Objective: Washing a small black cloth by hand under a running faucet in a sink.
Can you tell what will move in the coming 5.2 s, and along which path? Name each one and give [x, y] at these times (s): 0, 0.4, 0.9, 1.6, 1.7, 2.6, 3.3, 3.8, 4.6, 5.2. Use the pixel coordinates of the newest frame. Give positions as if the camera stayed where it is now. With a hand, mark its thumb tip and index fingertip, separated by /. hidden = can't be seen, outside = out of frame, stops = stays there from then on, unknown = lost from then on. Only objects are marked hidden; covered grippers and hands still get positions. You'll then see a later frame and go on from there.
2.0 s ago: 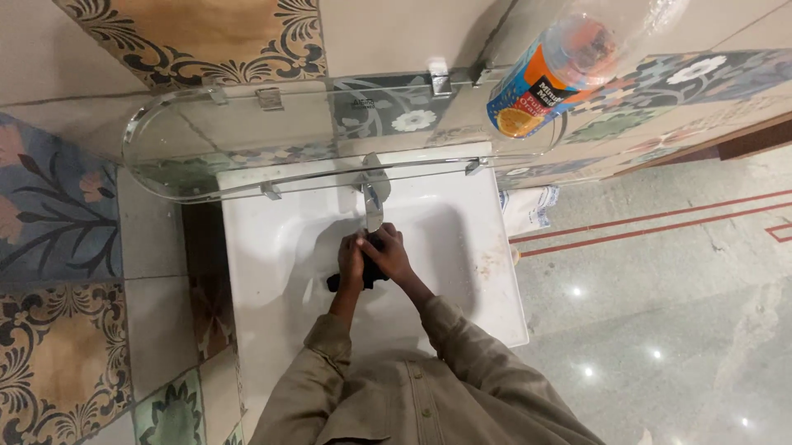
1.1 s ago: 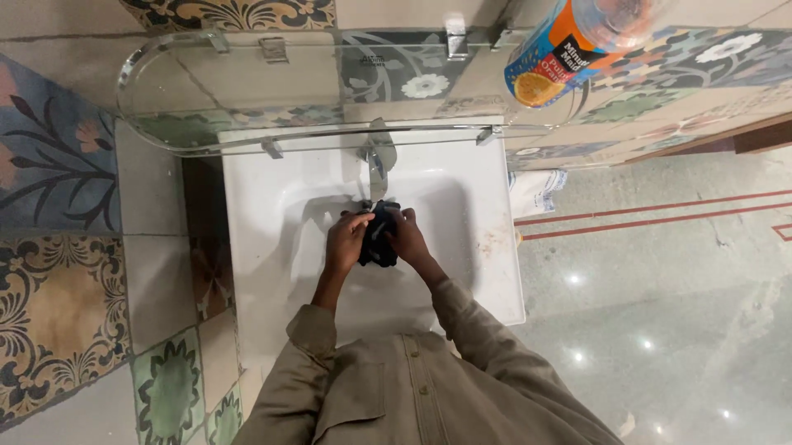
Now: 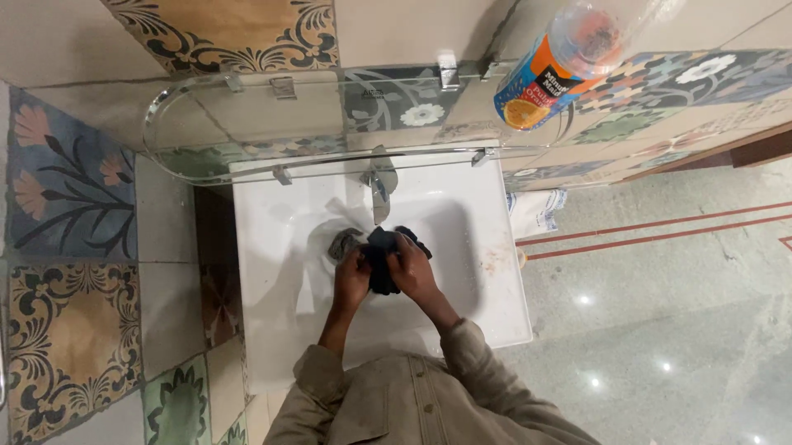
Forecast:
small black cloth: [381, 262] [384, 258] [386, 268] [383, 264] [381, 254] [381, 261] [381, 255] [383, 256] [386, 280] [376, 271]
left hand: [370, 258]/[369, 246] [371, 253]/[365, 235] [378, 270]/[373, 260] [326, 267]/[329, 258] [316, 267]/[323, 251] [337, 304]/[332, 303] [354, 235]/[344, 226] [363, 241]/[337, 232] [373, 227]/[378, 232] [352, 228]/[367, 232]
right hand: [391, 255]/[392, 234] [404, 244]/[400, 232] [386, 277]/[395, 258] [452, 253]/[447, 247] [457, 247]/[449, 235] [421, 300]/[417, 288] [401, 247]/[408, 229] [395, 237]/[419, 219] [392, 236]/[377, 236] [374, 236]/[370, 245]

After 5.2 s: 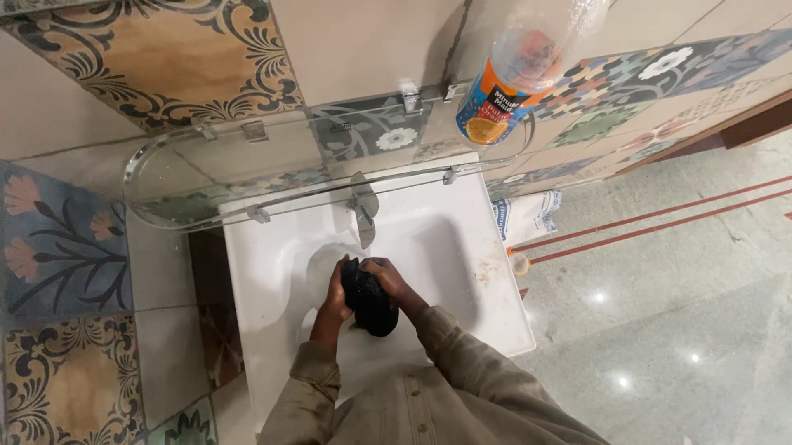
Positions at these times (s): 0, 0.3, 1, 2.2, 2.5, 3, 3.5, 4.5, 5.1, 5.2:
small black cloth: [369, 298] [366, 289] [370, 287] [377, 307] [374, 303] [371, 322] [374, 320] [373, 312] [381, 294] [379, 292]
left hand: [341, 257]/[357, 260] [338, 261]/[356, 257] [341, 267]/[353, 263] [362, 271]/[373, 269] [356, 266]/[370, 265] [366, 281]/[392, 260] [374, 288]/[376, 276] [358, 293]/[368, 278] [353, 279]/[363, 282] [352, 274]/[362, 271]
right hand: [363, 263]/[360, 272] [371, 250]/[369, 247] [402, 254]/[376, 255] [375, 285]/[369, 279] [369, 282]/[365, 276] [369, 312]/[347, 285] [365, 283]/[359, 280] [388, 262]/[389, 252] [371, 296]/[386, 269] [370, 293]/[384, 266]

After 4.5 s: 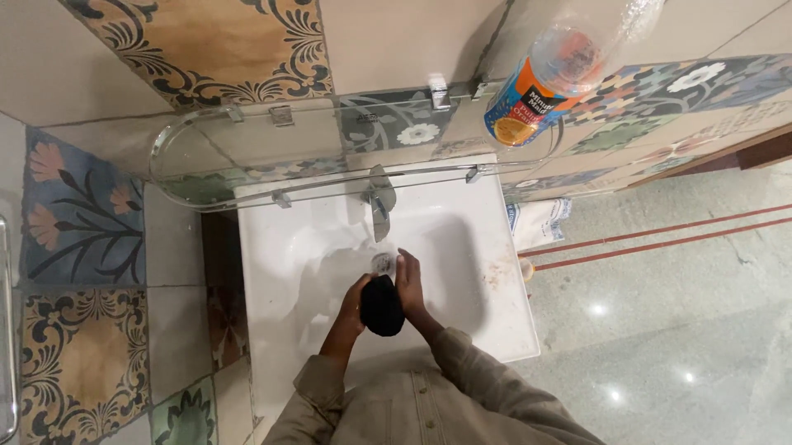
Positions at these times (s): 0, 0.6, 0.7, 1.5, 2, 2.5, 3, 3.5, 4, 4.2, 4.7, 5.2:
small black cloth: [381, 307] [391, 289] [390, 287] [395, 293] [385, 304] [388, 316] [396, 306] [394, 306] [395, 303] [393, 296] [389, 308] [396, 296]
left hand: [368, 286]/[379, 272] [364, 272]/[373, 276] [365, 268]/[374, 265] [381, 274]/[381, 277] [379, 279]/[376, 282] [389, 271]/[369, 261] [378, 281]/[384, 278] [370, 283]/[372, 294] [373, 283]/[373, 293] [370, 278]/[370, 285] [375, 280]/[379, 287] [376, 276]/[382, 284]
right hand: [401, 258]/[401, 249] [382, 291]/[398, 266] [382, 288]/[397, 262] [403, 264]/[386, 266] [389, 296]/[391, 275] [384, 306]/[374, 285] [397, 298]/[399, 286] [401, 283]/[403, 288] [391, 297]/[389, 276] [403, 266]/[391, 268] [380, 296]/[383, 277] [392, 282]/[396, 281]

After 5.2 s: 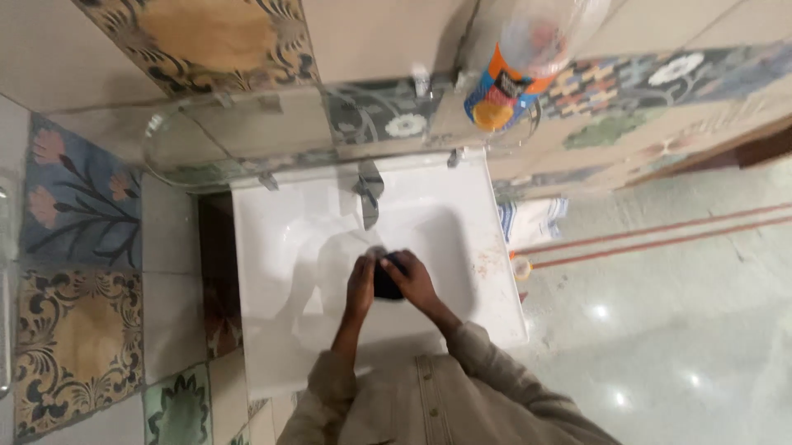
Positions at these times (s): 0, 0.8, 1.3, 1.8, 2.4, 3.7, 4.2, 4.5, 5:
small black cloth: [389, 278] [385, 248] [383, 250] [394, 249] [480, 195] [384, 244] [381, 252] [380, 246] [385, 271]
left hand: [369, 259]/[375, 267] [356, 246]/[351, 255] [394, 266]/[372, 235] [388, 254]/[380, 241] [370, 258]/[356, 245] [373, 258]/[356, 233] [356, 255]/[348, 250] [358, 256]/[353, 244] [384, 292]/[379, 273]
right hand: [384, 262]/[389, 263] [410, 242]/[416, 248] [392, 242]/[395, 246] [408, 247]/[402, 232] [469, 206]/[478, 189] [404, 229]/[395, 230] [406, 245]/[411, 251] [421, 243]/[421, 245] [414, 294]/[404, 281]

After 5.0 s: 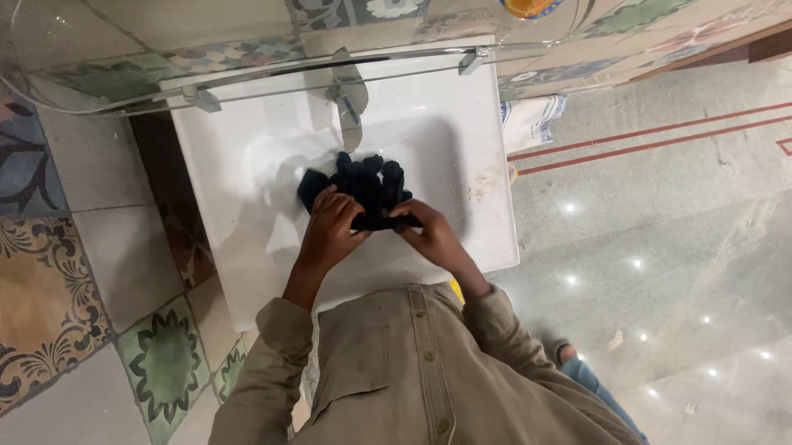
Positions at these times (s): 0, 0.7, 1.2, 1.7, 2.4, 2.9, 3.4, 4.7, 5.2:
small black cloth: [369, 208] [373, 189] [371, 186] [374, 196] [350, 181] [365, 172] [369, 174] [370, 166] [355, 162]
left hand: [368, 230]/[362, 210] [307, 173]/[299, 167] [346, 176]/[330, 161] [352, 159]/[358, 162] [320, 155]/[337, 150] [340, 151]/[351, 146] [341, 152]/[359, 143] [359, 138]/[354, 133] [328, 141]/[349, 137]
right hand: [402, 233]/[390, 219] [431, 153]/[430, 144] [397, 176]/[416, 157] [373, 153]/[370, 153] [351, 154]/[351, 160] [382, 138]/[369, 132] [376, 140]/[368, 143] [376, 130]/[375, 140] [367, 138]/[371, 118]

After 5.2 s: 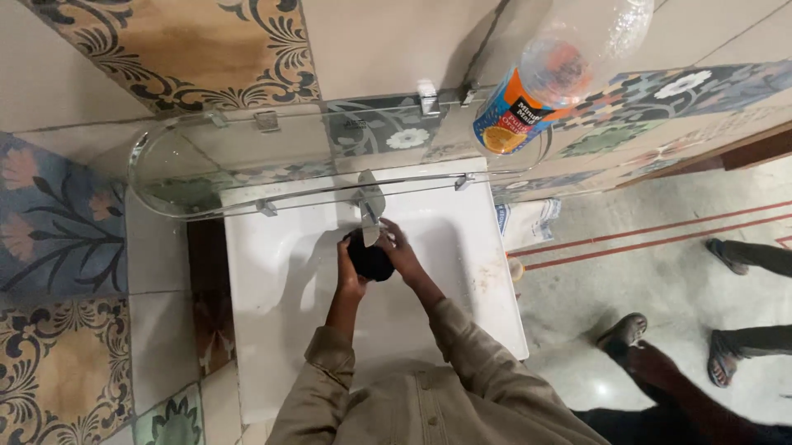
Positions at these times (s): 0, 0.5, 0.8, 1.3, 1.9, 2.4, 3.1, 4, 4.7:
small black cloth: [369, 256] [374, 249] [378, 265] [375, 281] [371, 295] [375, 279] [356, 263] [374, 262] [367, 268]
left hand: [346, 238]/[364, 234] [343, 222]/[358, 220] [351, 245]/[363, 242] [351, 263]/[374, 258] [356, 273]/[367, 270] [363, 246]/[362, 251] [345, 253]/[337, 245] [362, 239]/[361, 238] [352, 255]/[360, 252]
right hand: [380, 236]/[384, 219] [375, 221]/[376, 215] [383, 235]/[382, 239] [382, 296]/[382, 272] [373, 291]/[372, 252] [368, 243]/[369, 245] [369, 237]/[365, 242] [383, 237]/[373, 242] [355, 285]/[372, 244]

